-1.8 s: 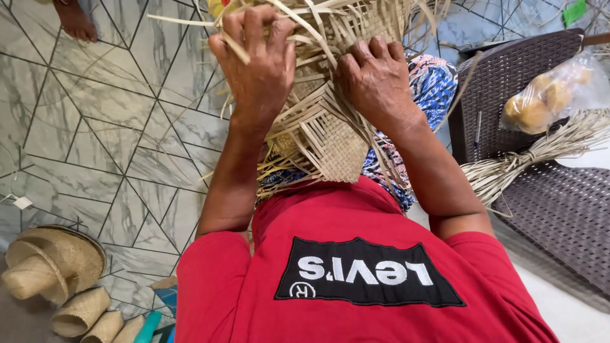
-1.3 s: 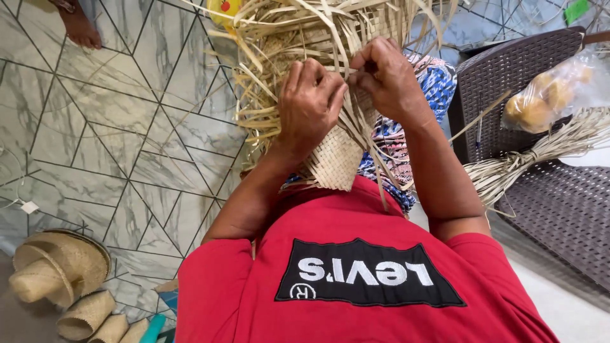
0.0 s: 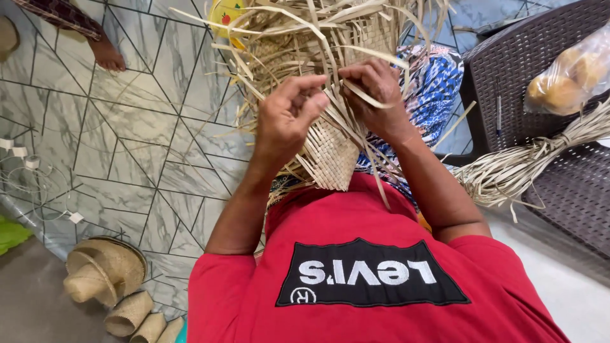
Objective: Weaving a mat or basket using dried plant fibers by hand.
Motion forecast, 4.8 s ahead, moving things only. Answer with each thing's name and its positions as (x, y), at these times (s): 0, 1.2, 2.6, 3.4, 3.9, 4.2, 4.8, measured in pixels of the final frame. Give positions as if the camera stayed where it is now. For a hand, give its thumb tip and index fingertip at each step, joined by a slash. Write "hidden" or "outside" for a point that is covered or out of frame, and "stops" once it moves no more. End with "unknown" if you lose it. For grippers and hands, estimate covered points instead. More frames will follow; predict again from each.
partly woven straw mat: (322, 71) (320, 78) (341, 85) (319, 57) (334, 62) (340, 67) (345, 65)
left hand: (322, 100)/(326, 83) (160, 176)/(159, 176) (323, 111)/(322, 110) (310, 101)/(306, 98) (326, 114)/(325, 114) (331, 116)/(329, 116) (338, 117)/(334, 116)
right hand: (339, 88)/(341, 76) (348, 85)/(350, 82) (389, 56)/(396, 33) (407, 104)/(426, 81) (407, 103)/(426, 77) (403, 104)/(417, 78) (399, 101)/(410, 78)

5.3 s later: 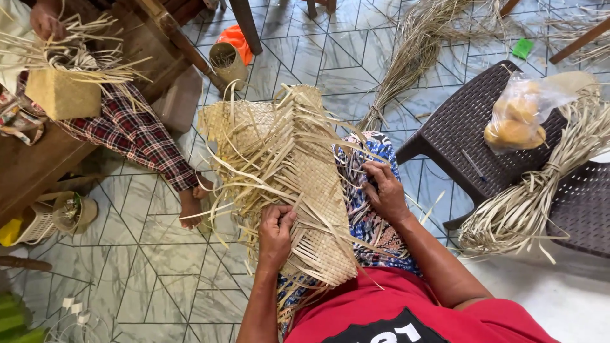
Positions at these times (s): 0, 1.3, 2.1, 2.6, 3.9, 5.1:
partly woven straw mat: (286, 176) (275, 185) (281, 176) (281, 174) (280, 175) (278, 189)
right hand: (362, 184)/(362, 166) (311, 242)/(306, 233) (311, 208)/(320, 208) (314, 214)/(322, 210) (315, 214)/(321, 210) (282, 195)/(290, 192)

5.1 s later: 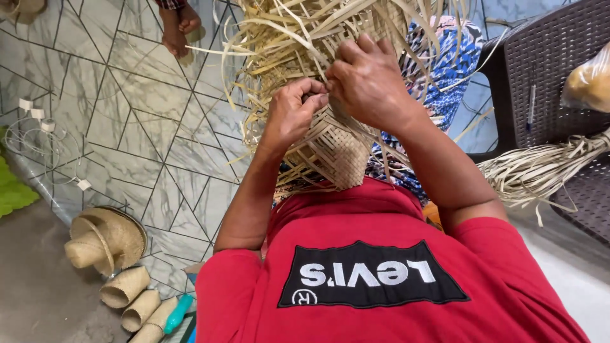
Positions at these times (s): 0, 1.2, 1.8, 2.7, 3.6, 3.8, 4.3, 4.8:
left hand: (324, 101)/(326, 96) (318, 90)/(318, 90) (325, 91)/(327, 90) (327, 91)/(323, 90) (320, 80)/(320, 80) (332, 81)/(327, 87) (334, 81)/(334, 83) (334, 90)/(326, 86)
right hand: (328, 78)/(336, 77) (334, 108)/(341, 110) (406, 93)/(399, 74) (372, 65)/(362, 77) (334, 107)/(355, 103) (340, 110)/(342, 110) (340, 101)/(363, 105) (338, 74)/(345, 74)

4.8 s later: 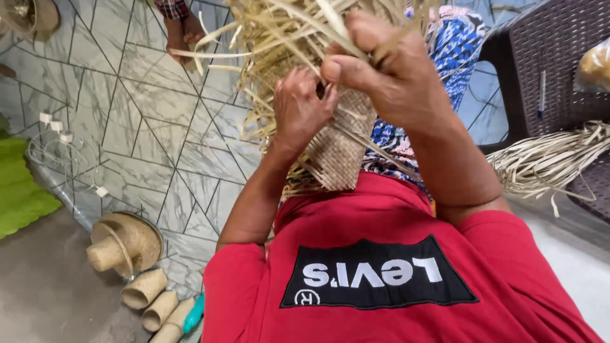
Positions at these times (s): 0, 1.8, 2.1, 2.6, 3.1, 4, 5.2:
partly woven straw mat: (329, 62) (327, 42) (324, 47) (321, 47) (325, 48) (334, 74) (331, 67)
left hand: (331, 87)/(324, 84) (327, 84)/(326, 81) (320, 86)/(315, 93) (326, 89)/(313, 100) (322, 89)/(313, 96) (266, 29)/(259, 25) (338, 92)/(323, 81)
right hand: (327, 68)/(335, 68) outside (597, 59)/outside (332, 221)/(320, 215) (329, 120)/(340, 82) (338, 126)/(341, 109) (343, 80)/(349, 82)

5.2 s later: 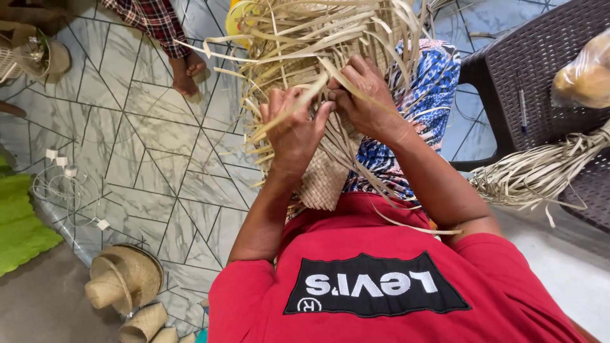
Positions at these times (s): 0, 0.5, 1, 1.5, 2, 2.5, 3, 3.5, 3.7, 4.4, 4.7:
partly woven straw mat: (319, 81) (316, 70) (333, 69) (318, 72) (318, 71) (316, 84) (317, 82) (316, 83) (318, 82) (323, 88) (320, 88)
left hand: (328, 104)/(313, 95) (324, 121)/(324, 104) (330, 114)/(319, 115) (335, 110)/(325, 116) (312, 111)/(305, 114) (154, 145)/(148, 115) (318, 107)/(312, 104) (315, 108)/(310, 108) (312, 106)/(312, 106) stops
right hand: (331, 92)/(337, 93) (311, 160)/(318, 146) (352, 214)/(338, 197) (337, 116)/(338, 104) (337, 114)/(330, 101) (342, 106)/(334, 93) (335, 106)/(329, 90) (331, 107)/(326, 91) (342, 96)/(333, 88) (315, 70)/(310, 63) (312, 88)/(315, 84)

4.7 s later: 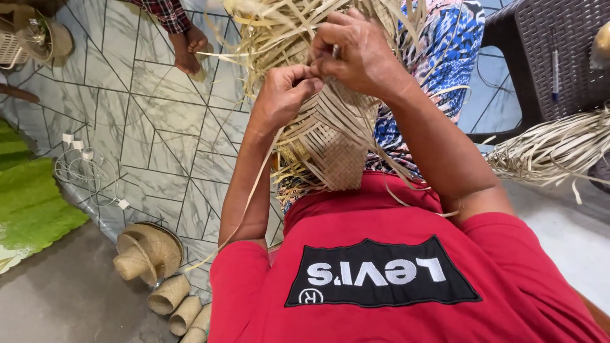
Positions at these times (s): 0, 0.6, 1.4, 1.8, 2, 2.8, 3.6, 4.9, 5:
partly woven straw mat: (326, 62) (324, 64) (317, 61) (323, 61) (323, 61) (327, 64) (324, 67) (332, 29) (338, 32)
right hand: (317, 63)/(321, 58) (337, 97)/(331, 94) (341, 97)/(343, 101) (338, 87)/(343, 102) (361, 68)/(348, 54) (333, 92)/(338, 87) (332, 71)/(339, 81) (349, 133)/(351, 125) (397, 129)/(395, 99)

